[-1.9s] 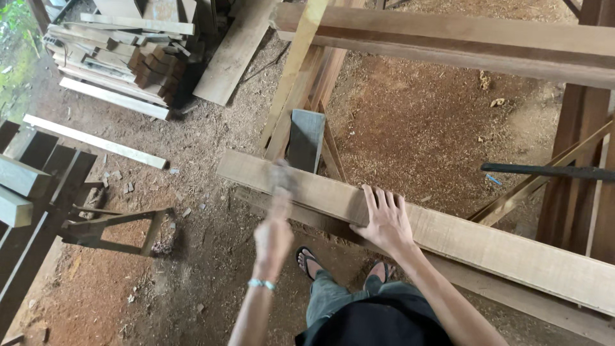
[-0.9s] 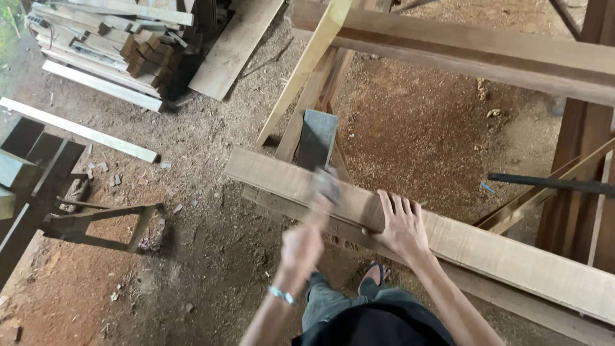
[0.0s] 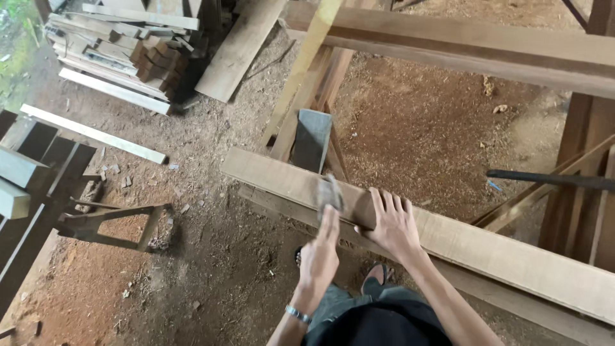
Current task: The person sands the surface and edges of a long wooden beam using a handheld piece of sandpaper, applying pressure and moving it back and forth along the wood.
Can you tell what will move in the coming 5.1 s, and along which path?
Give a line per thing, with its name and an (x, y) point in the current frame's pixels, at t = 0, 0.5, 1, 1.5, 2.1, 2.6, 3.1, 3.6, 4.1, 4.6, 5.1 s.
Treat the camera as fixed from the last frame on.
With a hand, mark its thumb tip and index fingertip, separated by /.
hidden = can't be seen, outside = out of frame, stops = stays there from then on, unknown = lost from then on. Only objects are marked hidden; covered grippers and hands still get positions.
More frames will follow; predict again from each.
folded gray sandpaper: (329, 194) (314, 184) (296, 177) (255, 165) (219, 164) (309, 188) (329, 207) (345, 216) (356, 221) (355, 216) (342, 213)
long pale wooden beam: (434, 234) (436, 236) (431, 236) (407, 229) (397, 232) (403, 226) stops
left hand: (321, 245)/(329, 208) (309, 210)/(324, 221) (294, 215)/(294, 187) (262, 204)/(261, 174) (232, 200)/(229, 169) (291, 232)/(306, 202) (313, 248)/(323, 217) (325, 256)/(329, 222) (338, 271)/(343, 235) (330, 231)/(351, 223) (322, 217)/(330, 210)
right hand: (356, 232)/(376, 187) (355, 234)/(376, 188) (355, 233)/(377, 187) (356, 223)/(372, 189) (354, 218)/(372, 192) (314, 208)/(331, 191) (331, 224)/(347, 212) (345, 237)/(355, 227) (357, 243)/(366, 229) (357, 246)/(380, 230) (332, 247)/(341, 222)

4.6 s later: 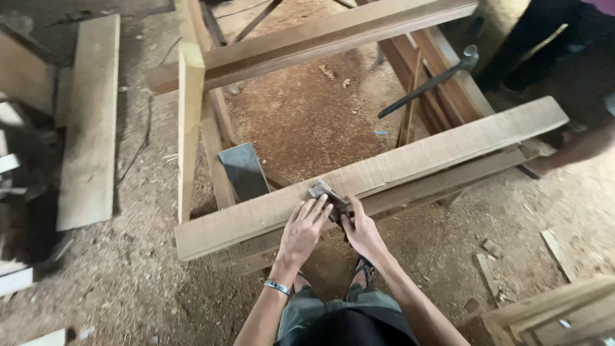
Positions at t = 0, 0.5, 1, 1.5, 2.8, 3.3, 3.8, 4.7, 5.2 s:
folded gray sandpaper: (327, 197) (319, 199) (332, 202) (332, 200) (360, 182) (353, 180) (347, 180) (315, 197) (312, 195)
long pale wooden beam: (372, 175) (372, 175) (372, 175) (372, 175) (353, 187) (349, 185) (341, 186) stops
left hand: (318, 223)/(329, 202) (310, 208)/(311, 200) outside outside/(312, 333) (294, 228)/(271, 185) (293, 224)/(269, 188) stops
right hand: (345, 219)/(350, 195) (329, 235)/(321, 209) (336, 233)/(337, 211) (335, 234)/(336, 211) (365, 213)/(366, 192) (354, 212)/(361, 187) (352, 206)/(357, 187) (331, 230)/(319, 208) (323, 224)/(321, 206)

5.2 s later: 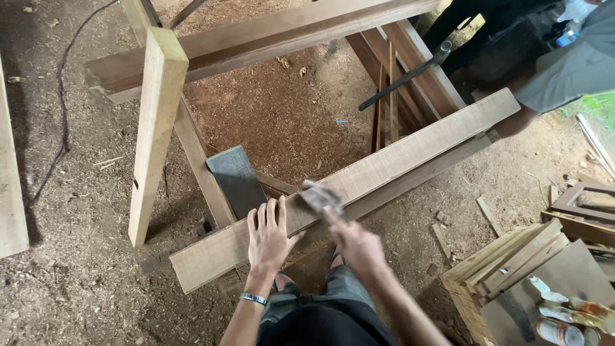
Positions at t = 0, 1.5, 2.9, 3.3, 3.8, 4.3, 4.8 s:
folded gray sandpaper: (321, 199) (342, 181) (330, 191) (297, 207) (307, 209) (315, 218) (312, 214)
left hand: (305, 236)/(279, 197) (304, 237)/(278, 199) (280, 259)/(240, 223) (276, 258)/(236, 222) (285, 202)/(280, 194) (295, 218)/(306, 201) (306, 198)/(311, 194)
right hand: (337, 228)/(331, 209) (352, 207)/(346, 226) (343, 214)/(342, 192) (315, 237)/(313, 215) (330, 239)/(319, 214) (339, 240)/(319, 222) (334, 238)/(320, 227)

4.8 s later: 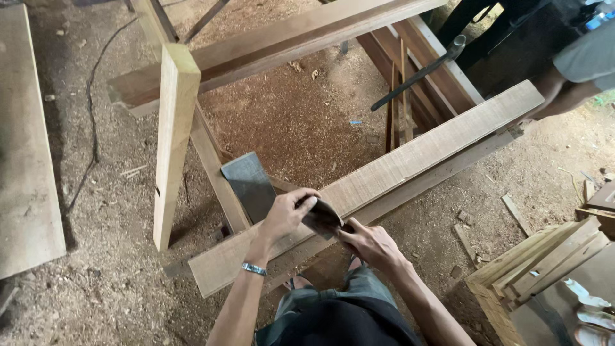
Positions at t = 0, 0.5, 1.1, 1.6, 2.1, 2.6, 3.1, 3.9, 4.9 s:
folded gray sandpaper: (322, 217) (326, 212) (324, 198) (381, 163) (443, 142) (435, 142) (375, 166) (428, 141) (437, 141)
long pale wooden beam: (368, 184) (368, 184) (371, 173) (374, 168) (387, 167) (388, 165) (385, 166) (387, 162) (398, 155)
left hand: (315, 201)/(320, 197) (314, 210)/(314, 201) (321, 227)/(304, 176) (329, 222)/(304, 179) (328, 224)/(303, 184) (329, 222)/(302, 184) (337, 225)/(305, 185) (324, 220)/(298, 184) (337, 207)/(324, 182)
right hand: (346, 240)/(331, 229) (340, 231)/(333, 205) (344, 218)/(339, 194) (375, 188)/(383, 167) (442, 160)/(447, 143) (445, 170)/(436, 141) (393, 182)/(388, 170) (445, 169)/(438, 153) (437, 168)/(440, 150)

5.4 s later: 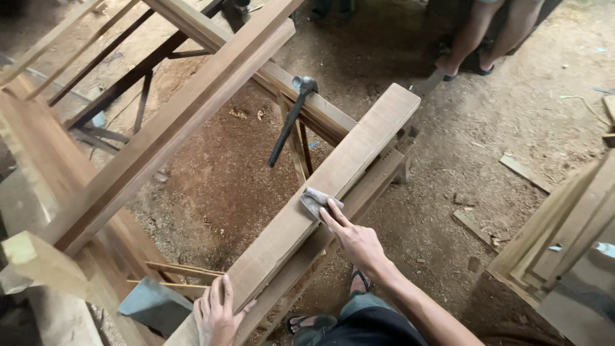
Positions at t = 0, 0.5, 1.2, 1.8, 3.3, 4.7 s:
folded gray sandpaper: (319, 203) (303, 178) (301, 189) (258, 265) (302, 206) (377, 116)
long pale wooden beam: (298, 218) (294, 198) (282, 220) (271, 266) (291, 243) (322, 201)
left hand: (253, 301)/(224, 276) (222, 275)/(212, 266) (236, 291)/(209, 283) (248, 316)/(224, 303) (271, 286)/(243, 264) (260, 282)/(266, 266)
right hand: (334, 232)/(323, 208) (326, 208)/(307, 182) (329, 219)/(307, 193) (292, 291)/(263, 266) (331, 232)/(319, 209) (406, 138)/(389, 121)

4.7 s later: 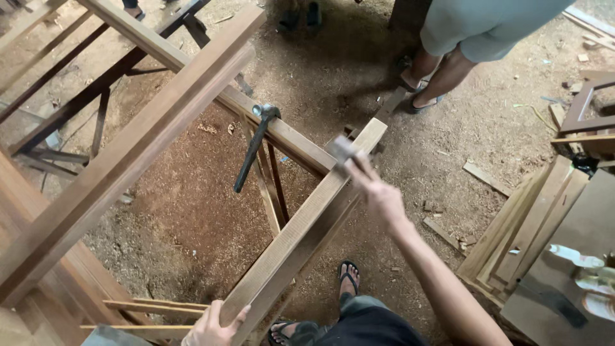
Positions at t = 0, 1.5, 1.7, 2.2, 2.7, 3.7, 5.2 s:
folded gray sandpaper: (347, 154) (268, 238) (278, 222) (236, 283) (255, 264) (344, 157) (371, 121)
long pale wooden beam: (298, 231) (264, 283) (241, 304) (230, 318) (235, 308) (287, 254) (280, 237)
left hand: (236, 321)/(242, 303) (248, 319)/(224, 315) (240, 324)/(215, 310) (238, 324)/(213, 306) (242, 320)/(218, 306) (246, 318)/(221, 310) (228, 307)/(212, 301)
right hand: (375, 175)/(358, 158) (293, 252)/(280, 232) (300, 228)/(283, 209) (262, 291)/(243, 265) (277, 285)/(255, 261) (355, 194)/(341, 175) (372, 157)/(366, 138)

